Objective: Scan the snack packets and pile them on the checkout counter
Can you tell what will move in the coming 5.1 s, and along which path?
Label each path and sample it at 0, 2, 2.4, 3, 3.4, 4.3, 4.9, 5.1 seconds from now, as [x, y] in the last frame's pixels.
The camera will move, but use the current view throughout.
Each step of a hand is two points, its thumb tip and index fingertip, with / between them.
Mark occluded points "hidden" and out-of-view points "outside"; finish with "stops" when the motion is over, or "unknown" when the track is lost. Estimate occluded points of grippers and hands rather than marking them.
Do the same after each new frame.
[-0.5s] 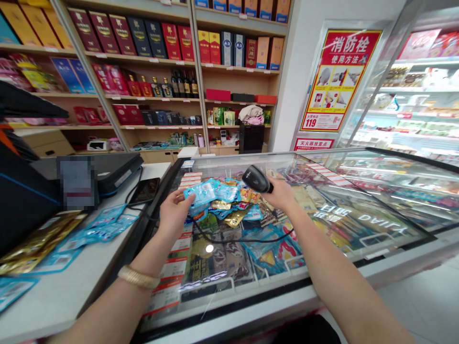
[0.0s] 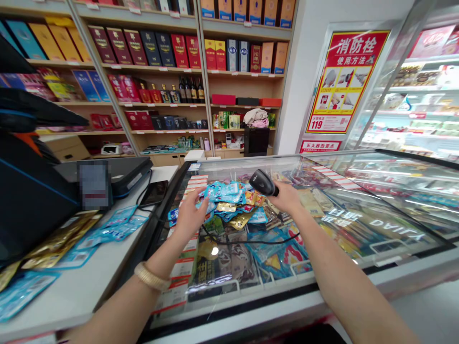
black handheld barcode scanner: [263, 183] [251, 189] [244, 198] [236, 207] [236, 207] [255, 182] [253, 185] [251, 187]
blue snack packet: [120, 216] [174, 198] [195, 202] [198, 203] [198, 204] [225, 191] hidden hidden
left hand: [207, 198]/[207, 190] [172, 199]/[175, 198] [191, 207]/[187, 195] [194, 210]/[192, 197] [194, 210]/[192, 198] [222, 203]/[222, 182] [142, 225]/[122, 229] [144, 226]/[122, 230]
right hand: [266, 195]/[267, 188] [253, 201]/[255, 193] [252, 209]/[248, 202] [246, 217]/[241, 211] [245, 218]/[242, 212] [260, 195]/[259, 184] [256, 198]/[256, 191] [255, 199]/[254, 190]

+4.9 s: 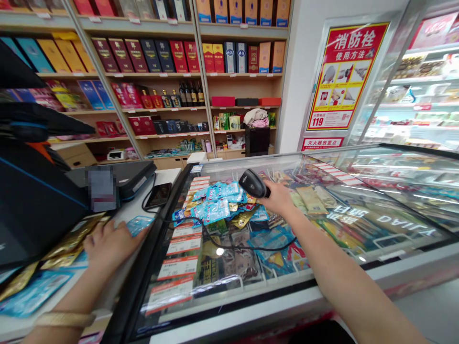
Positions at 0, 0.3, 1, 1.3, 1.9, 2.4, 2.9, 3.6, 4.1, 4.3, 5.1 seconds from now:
black handheld barcode scanner: [253, 184] [252, 186] [249, 189] [242, 196] [237, 207] [236, 206] [242, 196] [248, 191] [248, 192] [247, 191] [238, 200]
blue snack packet: [138, 226] [139, 227] [173, 200] [197, 200] [197, 202] [197, 203] [198, 200] hidden hidden hidden hidden
blue snack packet: [112, 235] [112, 235] [112, 235] [112, 235] [112, 235] [112, 235] [112, 235] [118, 234] [130, 208] [144, 198] [198, 197]
left hand: [148, 225]/[130, 230] [150, 227]/[130, 231] [171, 199]/[161, 199] [193, 199]/[186, 198] [195, 202]/[188, 199] [195, 202]/[189, 199] [193, 206]/[186, 196] [113, 246]/[121, 235] [130, 218]/[123, 209] [145, 198]/[146, 192] [195, 198]/[191, 192]
right hand: [256, 197]/[257, 189] [256, 198]/[255, 189] [254, 201]/[253, 193] [251, 207]/[247, 199] [247, 216]/[242, 209] [247, 216]/[243, 209] [250, 208]/[247, 200] [253, 203]/[251, 196] [254, 203]/[251, 195] [253, 203]/[252, 197] [247, 211]/[245, 206]

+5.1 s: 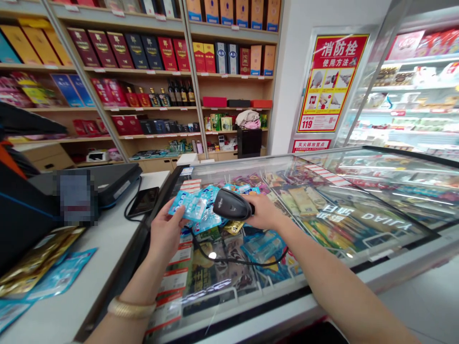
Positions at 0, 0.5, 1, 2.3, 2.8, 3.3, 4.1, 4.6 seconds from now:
blue snack packet: hidden hidden hidden outside hidden hidden [187, 205] [189, 205]

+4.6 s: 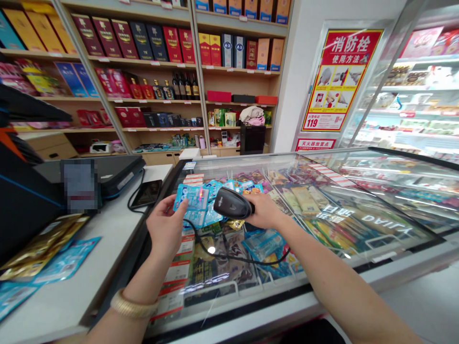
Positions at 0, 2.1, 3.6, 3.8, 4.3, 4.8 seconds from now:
blue snack packet: [191, 199] [170, 211] hidden hidden hidden hidden
gold foil snack packet: [49, 244] hidden [193, 199] [192, 204] stops
gold foil snack packet: hidden [25, 258] [25, 258] [25, 258] [102, 222] [150, 199]
right hand: [241, 217]/[238, 210] [242, 212]/[240, 205] [241, 211]/[238, 204] [242, 211]/[237, 201] [242, 212]/[237, 203] [243, 211]/[240, 205]

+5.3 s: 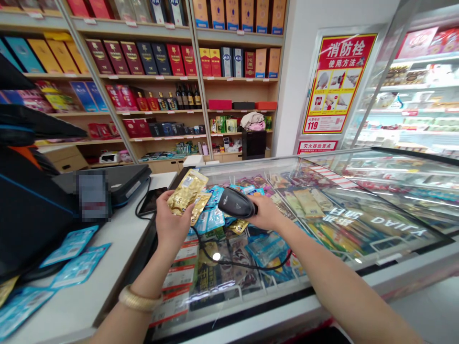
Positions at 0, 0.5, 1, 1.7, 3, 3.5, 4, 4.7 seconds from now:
gold foil snack packet: [187, 190] [193, 198] [193, 200] [194, 201] [190, 212] stops
blue snack packet: [81, 266] [81, 266] [81, 266] [81, 266] [90, 259] [98, 254] [129, 236] [173, 209]
left hand: [191, 204]/[173, 193] [195, 210]/[182, 207] [195, 211]/[190, 210] [196, 212]/[192, 211] [104, 254]/[71, 254] [107, 259]/[96, 258] unknown

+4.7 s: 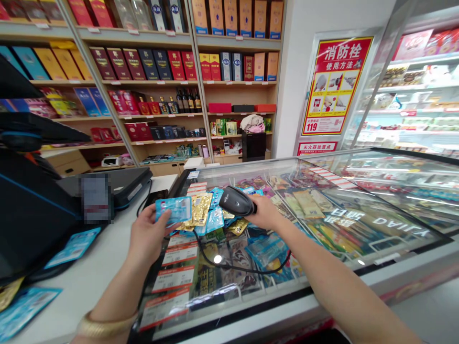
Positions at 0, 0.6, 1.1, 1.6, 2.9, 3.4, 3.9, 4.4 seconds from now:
blue snack packet: [174, 210] [192, 210] [192, 210] [201, 204] [200, 204] hidden hidden hidden
blue snack packet: [73, 247] [73, 247] [73, 247] [73, 247] [133, 210] [195, 202] [197, 206] [197, 206]
left hand: [172, 210]/[166, 208] [190, 210]/[185, 205] [190, 211]/[186, 206] [197, 216]/[191, 199] [132, 214]/[122, 213] [194, 205]/[186, 204] [198, 211]/[194, 204] [197, 211]/[192, 204]

